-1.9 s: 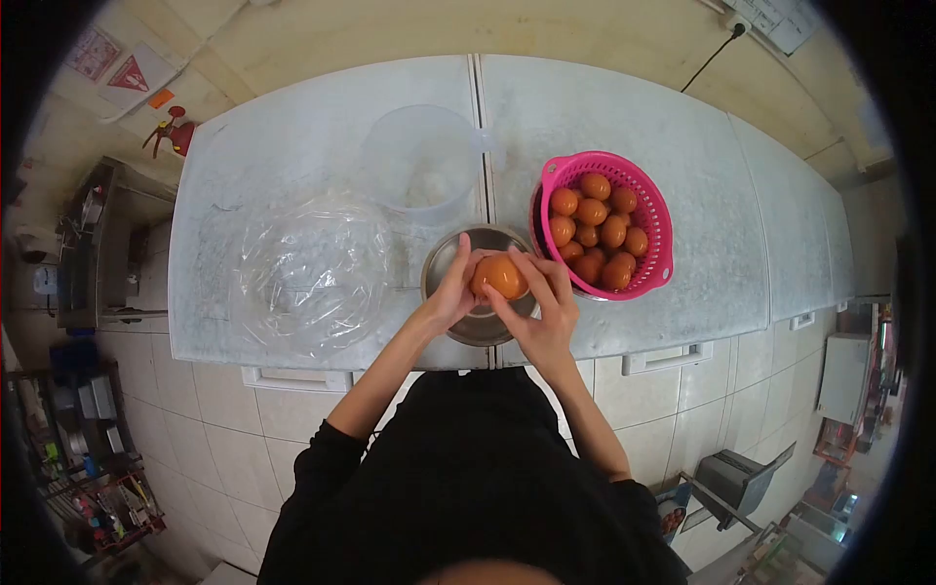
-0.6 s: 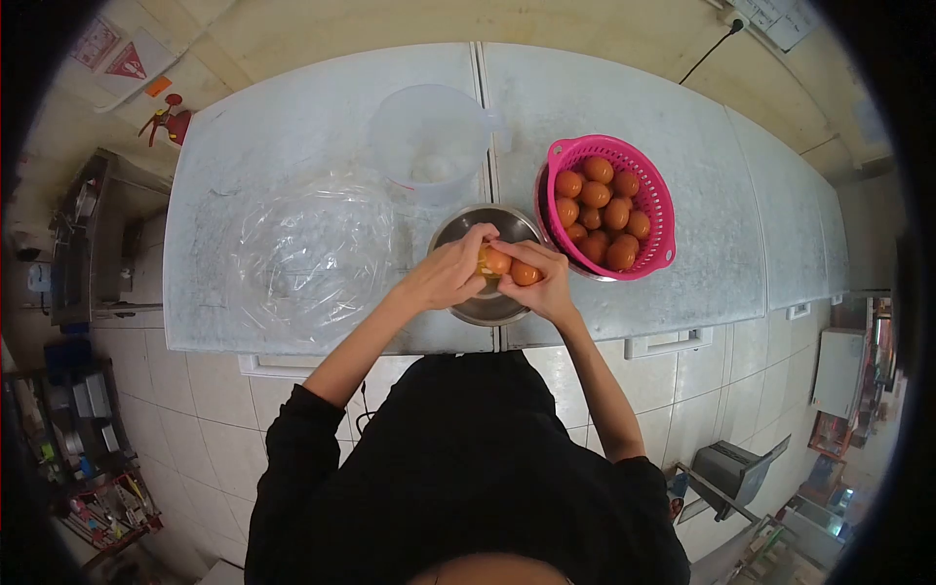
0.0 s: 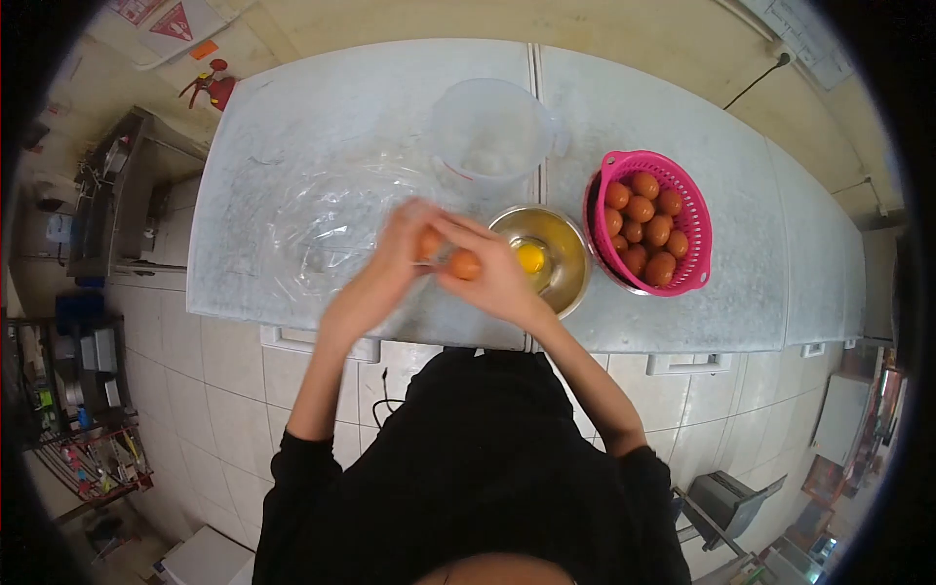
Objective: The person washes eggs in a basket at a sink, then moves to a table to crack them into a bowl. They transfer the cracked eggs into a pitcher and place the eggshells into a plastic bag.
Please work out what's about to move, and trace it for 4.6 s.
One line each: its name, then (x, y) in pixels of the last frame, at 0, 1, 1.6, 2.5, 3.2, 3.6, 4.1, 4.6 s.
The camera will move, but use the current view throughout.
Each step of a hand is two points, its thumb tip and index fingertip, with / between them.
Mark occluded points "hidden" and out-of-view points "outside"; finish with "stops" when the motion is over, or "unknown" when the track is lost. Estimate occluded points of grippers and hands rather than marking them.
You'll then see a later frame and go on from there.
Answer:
brown egg: (427, 243) (296, 252) stops
brown egg: (464, 265) (522, 265) (527, 248) (347, 239) (309, 229) stops
brown egg: hidden (652, 253) (576, 268) (410, 268) (543, 279) (534, 260) (527, 246) (522, 249)
brown egg: hidden hidden hidden hidden (634, 251) (555, 258) (557, 248) (543, 244)
left hand: (430, 263)/(436, 199) (517, 219)/(546, 248) (536, 255)/(550, 236) (381, 260)/(361, 207) (545, 244)/(561, 261) (520, 213)/(558, 237) (546, 251)/(553, 227) (543, 254)/(545, 219)
right hand: (441, 265)/(439, 211) (632, 257)/(649, 239) (561, 257)/(565, 234) (393, 269)/(391, 202) (627, 262)/(643, 248) (556, 273)/(578, 239) (565, 259)/(558, 228) (551, 256)/(564, 215)

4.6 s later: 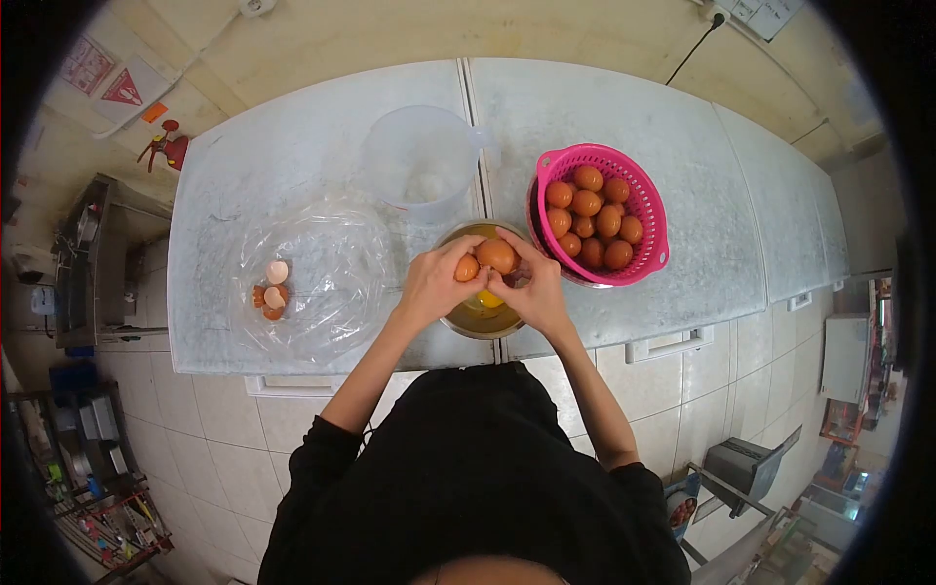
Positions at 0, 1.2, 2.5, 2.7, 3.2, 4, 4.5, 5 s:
brown egg: (465, 268) (317, 320) (482, 268) (486, 268) (445, 267) (300, 252) stops
brown egg: (494, 256) (284, 291) stops
brown egg: hidden (583, 205) (513, 276) (516, 276) (465, 294) (487, 269) (475, 271) (467, 275)
brown egg: hidden hidden hidden hidden hidden (586, 201) (505, 265) (501, 256)
left hand: (486, 268)/(482, 235) (306, 306)/(316, 292) (478, 276)/(482, 247) (474, 280)/(482, 242) (424, 269)/(425, 237) (508, 274)/(496, 255) (459, 230)/(490, 249) (494, 271)/(497, 238)
right hand: (494, 269)/(500, 227) (554, 219)/(571, 206) (487, 277)/(487, 248) (493, 281)/(490, 248) (433, 292)/(428, 243) (571, 215)/(575, 183) (502, 275)/(508, 231) (508, 258)/(512, 222)

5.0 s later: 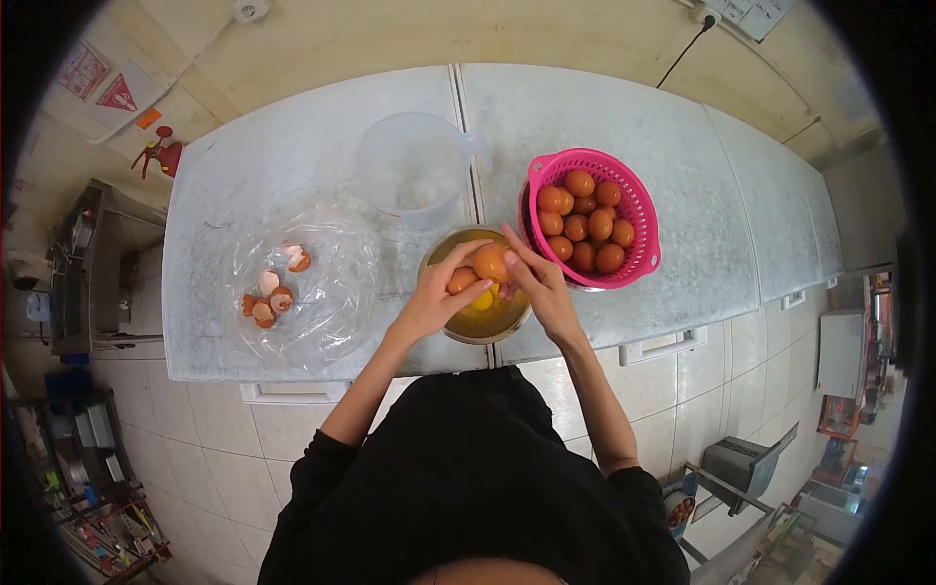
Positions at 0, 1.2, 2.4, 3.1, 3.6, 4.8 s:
steel mixing bowl: (477, 285) (477, 285) (453, 158) (385, 126) (489, 221) (478, 289)
brown egg: (461, 281) (253, 313) (355, 298) (391, 278) (405, 285) (480, 285)
brown egg: (493, 262) (268, 282) (296, 303) stops
left hand: (486, 277)/(489, 244) (276, 302)/(243, 273) (368, 300)/(358, 291) (412, 272)/(369, 208) (424, 280)/(399, 226) (453, 243)/(497, 266)
right hand: (500, 264)/(504, 228) (363, 302)/(352, 251) (542, 148)/(535, 87) (419, 80)/(371, 50) (564, 255)/(536, 211) (554, 245)/(577, 212)

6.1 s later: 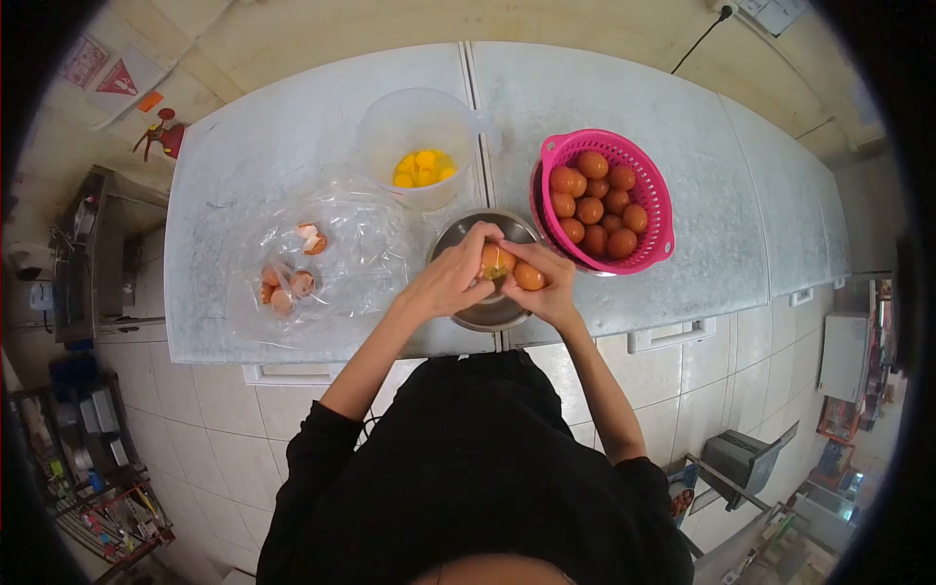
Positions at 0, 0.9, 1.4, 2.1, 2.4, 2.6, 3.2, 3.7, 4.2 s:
brown egg: (496, 260) (318, 241) hidden hidden hidden hidden hidden hidden hidden
brown egg: (529, 273) (421, 274) (490, 273) (481, 270) (481, 265) (479, 266) (453, 264) stops
brown egg: hidden hidden (590, 210) (578, 210) (513, 253) (509, 248) (492, 247) stops
left hand: (492, 273)/(495, 230) (441, 292)/(431, 228) (501, 263)/(508, 254) (464, 235)/(498, 242) (446, 221)/(501, 233) (463, 234)/(496, 232) (479, 261)/(476, 233) stops
right hand: (508, 271)/(508, 240) (408, 248)/(427, 195) (604, 213)/(591, 194) (576, 229)/(585, 190) (499, 275)/(515, 232) (508, 259)/(521, 216) (489, 266)/(504, 214) (486, 266)/(500, 218) (483, 267)/(496, 217)

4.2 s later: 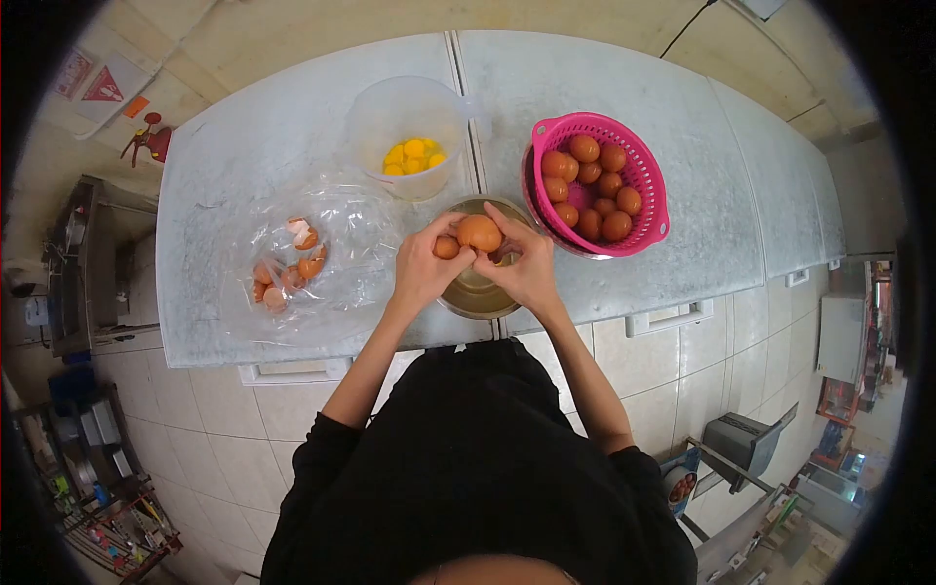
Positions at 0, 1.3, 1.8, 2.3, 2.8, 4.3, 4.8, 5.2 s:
brown egg: (446, 247) (252, 288) (232, 360) (289, 249) (287, 242) hidden (233, 310) (413, 297)
brown egg: (478, 234) (273, 247) hidden hidden hidden hidden hidden hidden
left hand: (471, 246)/(464, 215) (258, 274)/(241, 258) (240, 343)/(232, 330) (297, 249)/(286, 228) (294, 245)/(281, 241) (239, 279)/(222, 259) (243, 298)/(242, 279) (395, 270)/(431, 269)
right hand: (477, 253)/(488, 202) (362, 256)/(333, 231) (381, 208)/(381, 194) (368, 210)/(348, 197) (314, 249)/(296, 230) (307, 193)/(288, 173) (322, 251)/(288, 230) (613, 166)/(613, 144)

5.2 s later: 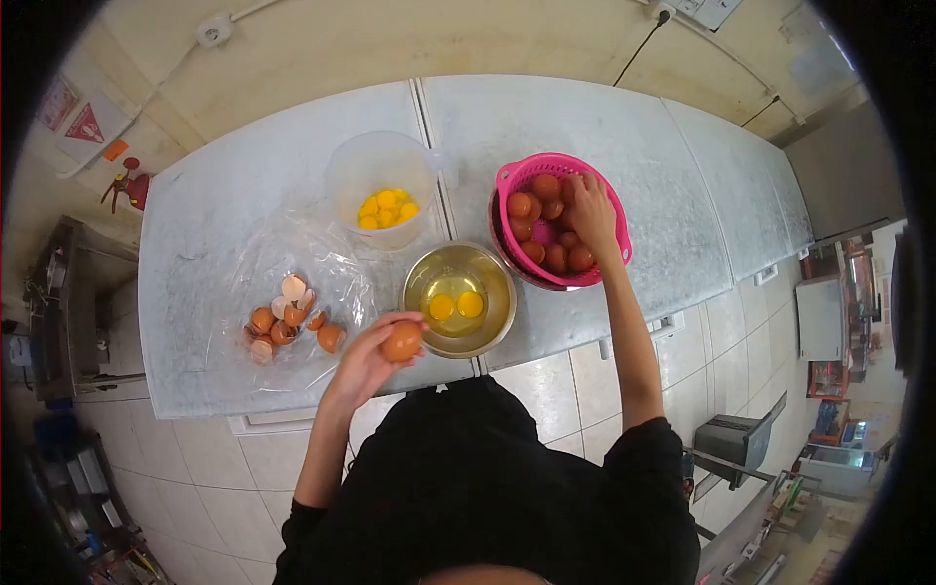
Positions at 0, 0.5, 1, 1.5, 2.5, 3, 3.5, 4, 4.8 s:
brown egg: (401, 341) (434, 308) (301, 339) (255, 388) (350, 334) (440, 306) (432, 288) (428, 292) (378, 325)
brown egg: (573, 192) (552, 216) (325, 328) (342, 322) (377, 311) (454, 292) (476, 282) (460, 281) (395, 292)
left hand: (383, 317)/(415, 314) (394, 270)/(450, 284) (271, 318)/(302, 313) (247, 369)/(254, 370) (306, 314)/(355, 308) (401, 260)/(452, 267) (451, 287)/(454, 258) (456, 293)/(452, 267) (388, 310)/(370, 283)
right hand: (575, 200)/(574, 180) (547, 227)/(553, 197) (303, 333)/(286, 321) (312, 356)/(282, 332) (368, 327)/(365, 289) (449, 297)/(464, 256) (476, 283)/(462, 261) (463, 296)/(468, 246) (405, 313)/(403, 259)

